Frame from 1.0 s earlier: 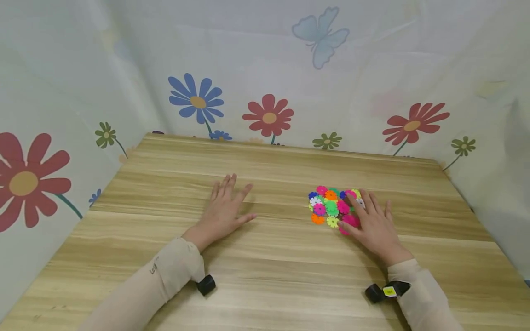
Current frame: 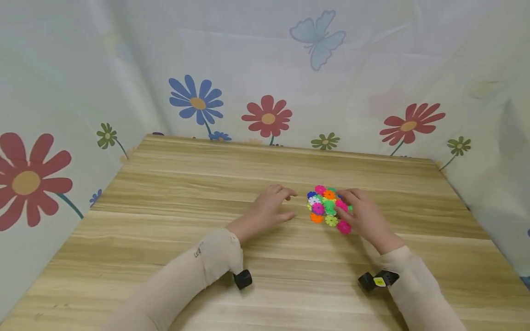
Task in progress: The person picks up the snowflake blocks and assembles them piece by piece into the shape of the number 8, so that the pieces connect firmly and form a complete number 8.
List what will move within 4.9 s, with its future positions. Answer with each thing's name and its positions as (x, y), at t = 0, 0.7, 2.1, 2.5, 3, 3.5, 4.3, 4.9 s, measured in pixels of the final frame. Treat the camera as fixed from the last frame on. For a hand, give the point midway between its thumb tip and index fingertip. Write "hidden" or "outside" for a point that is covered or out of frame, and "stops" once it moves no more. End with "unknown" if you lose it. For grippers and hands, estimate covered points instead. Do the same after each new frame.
pink snowflake block: (318, 209) (318, 209) (300, 204) (289, 206) (287, 209) (290, 212) (287, 216) (282, 214)
green snowflake block: (330, 207) (330, 207) (330, 206) (327, 205) (307, 207) (302, 211) (296, 212) (292, 213)
left hand: (291, 203) (309, 207) (295, 203) (284, 206) (282, 210) (285, 213) stops
right hand: (329, 200) (322, 202) (321, 204) (321, 205) (302, 209) (298, 212) (290, 217) (291, 214)

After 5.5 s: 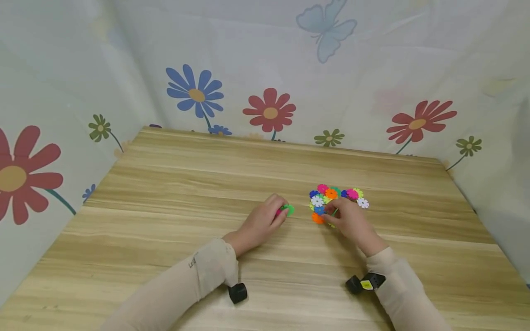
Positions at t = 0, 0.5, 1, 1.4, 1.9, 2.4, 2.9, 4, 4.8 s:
light blue snowflake block: (320, 210) (319, 209) (317, 211) (305, 213) (302, 214) (300, 216) (297, 218) (292, 213) (292, 214)
green snowflake block: hidden hidden hidden hidden hidden hidden hidden (329, 211) (319, 207)
left hand: (282, 209) (283, 210) (283, 211) (285, 210) (287, 212) (289, 212) (293, 218) (286, 213) (287, 213)
right hand: (317, 213) (315, 210) (315, 208) (302, 211) (297, 213) (297, 215) (295, 216) (323, 211) (315, 207)

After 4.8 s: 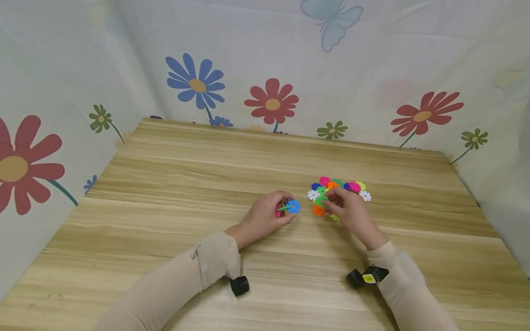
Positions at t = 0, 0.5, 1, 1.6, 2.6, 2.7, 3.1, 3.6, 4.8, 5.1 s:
light blue snowflake block: (294, 207) (292, 203) (292, 204) (293, 205) (286, 207) (286, 207) (285, 207) stops
green snowflake block: (321, 200) (308, 207) (303, 208) (303, 206) (298, 205) stops
pink snowflake block: (347, 199) (347, 199) (347, 199) (347, 199) (347, 199) (346, 199) (345, 197) (345, 198) (319, 200) (310, 205)
right hand: (317, 201) (304, 207) (299, 209) (299, 206) (301, 204) (307, 201) (335, 196) (339, 200) (313, 199) (305, 203)

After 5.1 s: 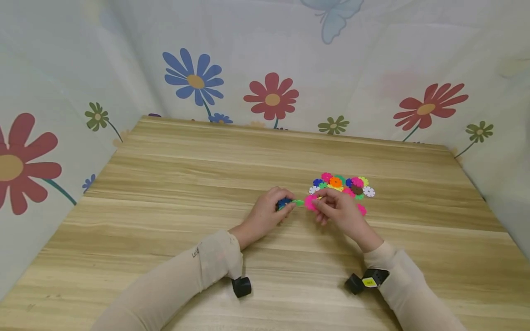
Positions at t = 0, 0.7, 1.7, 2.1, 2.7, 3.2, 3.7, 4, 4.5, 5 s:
light blue snowflake block: (283, 202) (285, 206) (284, 206) (285, 213) (282, 208) stops
green snowflake block: (298, 202) (299, 204) (296, 205) (292, 212) (286, 206) stops
pink snowflake block: (311, 202) (312, 204) (307, 204) (301, 208) (294, 202) stops
white snowflake block: (335, 198) (335, 198) (335, 198) (335, 198) (335, 198) (334, 198) (333, 198) (330, 197) (315, 197) (306, 204)
right hand: (307, 200) (306, 200) (302, 199) (297, 204) (326, 193) (331, 198) (330, 199) (327, 197) (312, 199) (303, 205)

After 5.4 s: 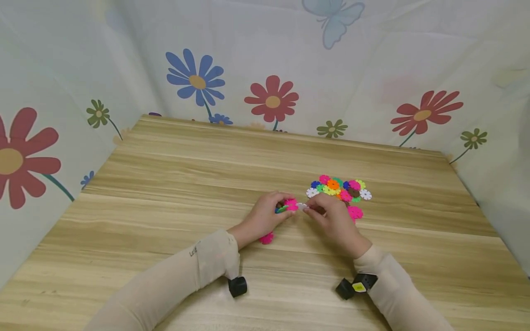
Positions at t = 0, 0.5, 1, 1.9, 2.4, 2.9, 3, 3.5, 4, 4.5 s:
pink snowflake block: (267, 237) (269, 239) (273, 246) (271, 245) (271, 245) (272, 246) (272, 246) (273, 247) stops
light blue snowflake block: (277, 211) (278, 219) (280, 227) (275, 226) (275, 226) (276, 227) (276, 227) (277, 228) stops
pink snowflake block: (291, 204) (292, 203) (288, 206) (282, 202) (281, 202) (281, 203) (281, 203) stops
orange snowflake block: (320, 208) (320, 208) (320, 208) (320, 208) (319, 207) (320, 207) (321, 205) (316, 202) (309, 205) (304, 207)
right hand: (298, 208) (300, 203) (297, 205) (319, 200) (313, 206) (315, 205) (316, 204) (310, 200) (302, 203) (298, 204)

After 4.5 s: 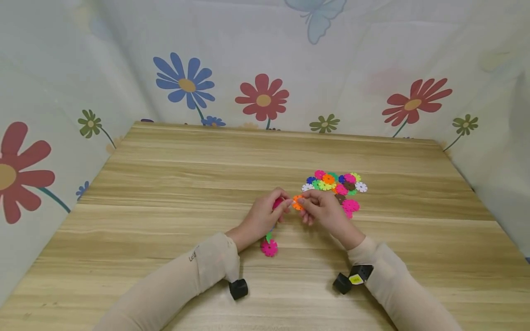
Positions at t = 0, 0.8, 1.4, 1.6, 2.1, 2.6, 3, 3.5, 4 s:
pink snowflake block: (352, 205) (352, 205) (352, 205) (352, 205) (348, 204) (348, 203) (341, 198) (319, 193) (304, 199)
right hand: (292, 200) (297, 194) (324, 193) (332, 196) (340, 203) (341, 202) (337, 197) (317, 197) (303, 201)

